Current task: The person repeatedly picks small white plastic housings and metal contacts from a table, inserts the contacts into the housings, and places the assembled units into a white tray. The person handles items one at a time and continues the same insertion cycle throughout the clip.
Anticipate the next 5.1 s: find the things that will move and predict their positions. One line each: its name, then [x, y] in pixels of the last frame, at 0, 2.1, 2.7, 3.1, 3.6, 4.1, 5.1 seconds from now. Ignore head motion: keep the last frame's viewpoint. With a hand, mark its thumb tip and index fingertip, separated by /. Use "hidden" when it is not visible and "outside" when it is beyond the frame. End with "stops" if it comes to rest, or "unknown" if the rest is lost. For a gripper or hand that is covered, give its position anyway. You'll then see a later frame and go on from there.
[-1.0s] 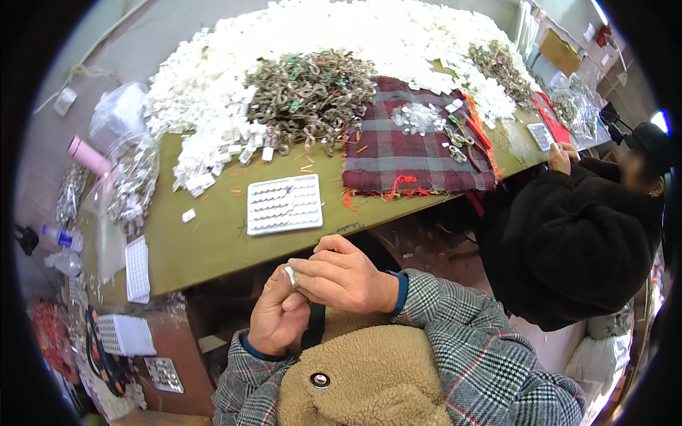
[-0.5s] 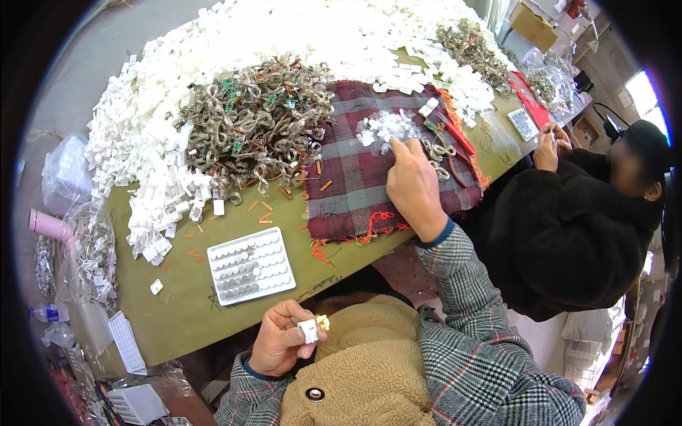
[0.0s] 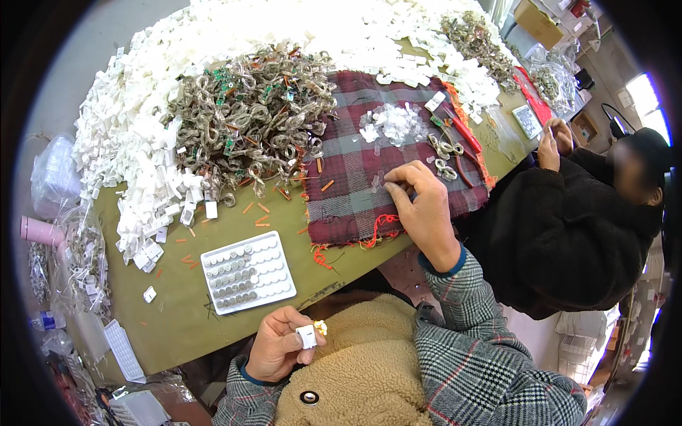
white plastic housing with light string: [307, 337] [272, 329] [190, 274] [179, 284] [167, 296] [194, 338] [160, 303]
white hinged plastic housing: hidden hidden hidden [214, 200] [178, 266] [210, 309] [159, 262]
coiled wire with green circuit board: hidden hidden hidden hidden hidden [296, 175] [179, 254]
left hand: [298, 337]/[304, 325] [265, 328]/[271, 317] [208, 267]/[206, 268] [220, 213]/[204, 215] [186, 283]/[188, 282] [210, 326]/[213, 310] [164, 275]/[163, 259]
right hand: [392, 185]/[391, 179] [283, 325]/[276, 326] [293, 291]/[283, 285] [317, 276]/[311, 269] [317, 218]/[315, 210] [295, 183]/[297, 175] [177, 242]/[159, 214]

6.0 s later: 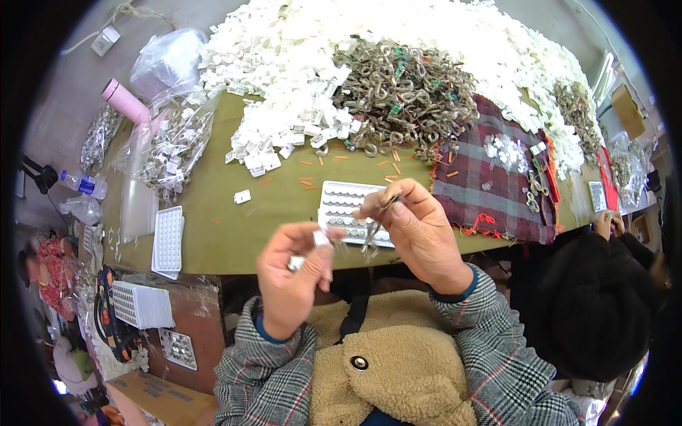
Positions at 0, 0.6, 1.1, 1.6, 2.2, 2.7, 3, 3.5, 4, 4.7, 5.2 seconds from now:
white plastic housing with light string: [296, 263] [316, 261] [315, 275] [323, 271] [316, 267] [318, 268] [318, 272] [310, 278] [314, 280] [320, 282] [319, 285]
white hinged plastic housing: [322, 239] [355, 256] [352, 270] [340, 254] [337, 253] [338, 251] [331, 259] [324, 265] [326, 274] [343, 260] [344, 268]
coiled wire with green circuit board: [376, 222] [343, 224] [334, 235] [351, 262] [348, 264] [349, 256] [340, 248] [331, 246] [330, 243] [349, 263] [361, 277]
left hand: [328, 246]/[324, 228] [351, 262]/[344, 246] [351, 277]/[340, 260] [336, 264]/[340, 251] [331, 260]/[338, 253] [337, 259]/[338, 249] [345, 272]/[337, 253] [343, 277]/[332, 260] [349, 276]/[330, 263] [338, 276]/[348, 266] [338, 278]/[346, 269]
right hand: [392, 201]/[382, 198] [371, 252]/[368, 257] [366, 263]/[362, 267] [364, 269]/[362, 260] [355, 272]/[350, 256] [353, 269]/[351, 254] [352, 279]/[347, 263] [349, 283]/[342, 272] [360, 275]/[358, 265] [362, 289]/[355, 275] [395, 216]/[391, 206]

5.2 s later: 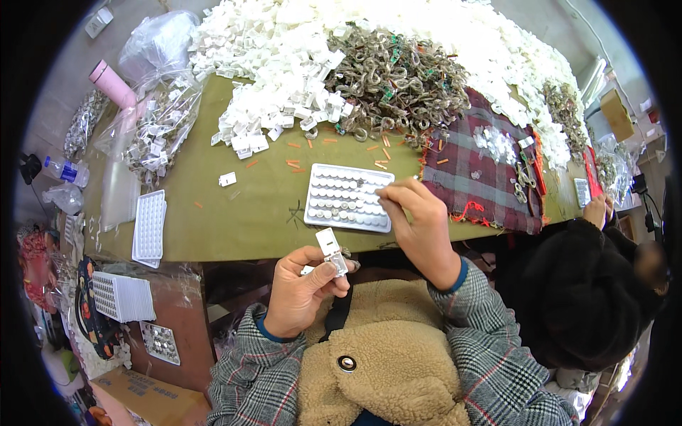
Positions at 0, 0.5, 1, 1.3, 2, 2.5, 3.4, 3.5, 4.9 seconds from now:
white plastic housing with light string: [307, 271] [301, 251] [299, 246] [306, 255] [302, 257] [301, 242] [316, 276] [312, 279] [365, 248]
white hinged plastic housing: [332, 252] [326, 236] [324, 229] [332, 230] [324, 229] [322, 236] [343, 252] [337, 257] [392, 247]
coiled wire with green circuit board: [351, 262] [342, 243] [340, 235] [341, 249] [344, 244] [346, 241] [353, 280] hidden hidden
left hand: [327, 263]/[335, 254] [321, 244]/[330, 234] [317, 239]/[326, 228] [323, 245]/[335, 231] [324, 246]/[331, 236] [322, 240]/[329, 230] [334, 267]/[345, 259] [334, 270]/[345, 261] [388, 247]/[387, 240]
right hand: [385, 200]/[382, 190] [373, 185]/[370, 173] [371, 183]/[363, 176] [350, 249]/[345, 238] [341, 255]/[330, 236] [367, 204]/[363, 187] [355, 271]/[346, 258] [356, 289]/[343, 276] [395, 254]/[403, 236]

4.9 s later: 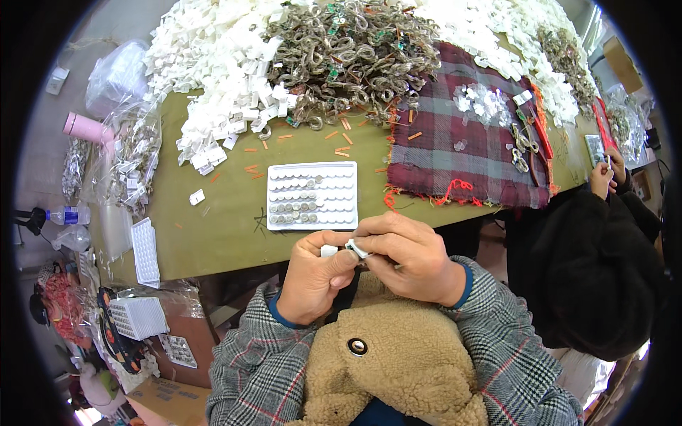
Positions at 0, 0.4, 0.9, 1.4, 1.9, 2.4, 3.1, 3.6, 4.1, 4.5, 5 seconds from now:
white plastic housing with light string: [328, 251] [332, 261] [323, 262] [336, 247] [328, 255] [331, 253] [305, 254] [288, 254] hidden hidden hidden
white hinged plastic housing: [356, 249] [354, 259] [343, 270] [352, 255] [343, 262] [352, 255] [310, 273] [310, 251] [248, 229] [256, 235] [267, 243]
white hinged plastic housing: hidden hidden hidden hidden hidden hidden hidden hidden [300, 97] [264, 185] [256, 221]
left hand: [352, 249]/[355, 239] [341, 250]/[359, 251] [329, 266]/[339, 257] [340, 250]/[350, 240] [333, 256]/[342, 251] [342, 253]/[355, 240] [328, 268]/[339, 261] [304, 250]/[315, 239] [236, 214]/[257, 204] [260, 199]/[272, 184] [248, 223]/[266, 211]
right hand: [359, 257]/[362, 239] [364, 273]/[366, 261] [468, 157]/[469, 151] [475, 139]/[479, 139] [479, 155]/[478, 146] [474, 141]/[473, 135] [354, 286]/[316, 266] [321, 249]/[319, 246] [299, 101]/[308, 88] [277, 177]/[286, 187] [422, 118]/[422, 112]

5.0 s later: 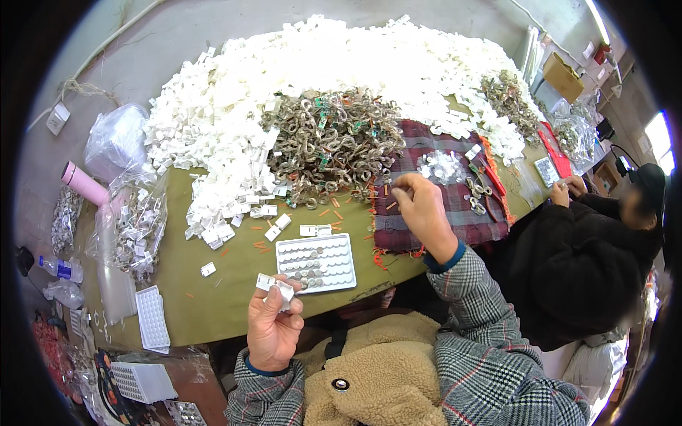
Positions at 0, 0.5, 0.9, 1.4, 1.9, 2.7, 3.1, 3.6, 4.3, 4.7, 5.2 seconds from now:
white hinged plastic housing: [285, 304] [287, 305] [290, 307] [292, 308] [295, 315] [287, 325] [285, 328] [305, 324] [283, 311] [284, 307] [283, 305]
white hinged plastic housing: [274, 286] [303, 289] [301, 294] [306, 292] [310, 296] [306, 314] [308, 319] [327, 303] [303, 294] stops
coiled wire with green circuit board: hidden hidden [376, 189] [371, 268] [321, 305] [294, 291] [289, 292] [306, 303] [328, 316] [328, 313] [325, 310]
left hand: [268, 288]/[280, 278] [299, 293]/[311, 281] [300, 298]/[312, 288] [310, 301]/[312, 287] [312, 308]/[313, 301] [318, 318]/[309, 306] [321, 322]/[311, 310] [327, 317]/[332, 306] [297, 305]/[304, 296] [296, 302]/[303, 292] [295, 299]/[303, 291]
right hand: [394, 189]/[394, 184] [399, 185]/[400, 182] [381, 190]/[381, 185] [365, 251]/[366, 247] [328, 307]/[325, 302] [341, 316]/[338, 310] [334, 316]/[337, 312] [338, 318]/[341, 309] [332, 253]/[327, 244] [336, 250]/[328, 240] [330, 259]/[320, 251]

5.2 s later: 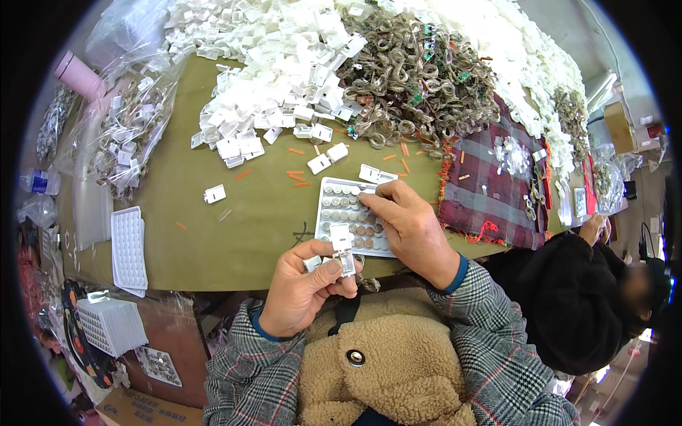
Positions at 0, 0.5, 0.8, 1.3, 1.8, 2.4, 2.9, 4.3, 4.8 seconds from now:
white hinged plastic housing: [312, 263] [323, 274] [330, 285] [316, 279] [323, 275] [319, 287] [329, 295] [409, 290] [385, 281]
white hinged plastic housing: [343, 248] [352, 253] [362, 268] [343, 268] [351, 257] [343, 265] [357, 273] [423, 299] [396, 285]
coiled wire with green circuit board: [368, 281] [373, 281] [381, 298] [365, 271] [370, 274] hidden hidden [435, 303] [410, 294]
left hand: [332, 260]/[341, 249] [341, 268]/[351, 252] [345, 279]/[358, 264] [344, 280]/[351, 267] [346, 273]/[352, 259] [340, 279]/[347, 275] [358, 294]/[362, 286] [419, 289]/[419, 288] [392, 275]/[394, 267]
right hand: [380, 216]/[373, 204] [377, 269]/[373, 258] [383, 285]/[378, 270] [390, 233]/[390, 220] [379, 266]/[377, 255] [353, 312]/[354, 286] [357, 278]/[359, 270] [483, 192]/[481, 190] [473, 194]/[476, 190]

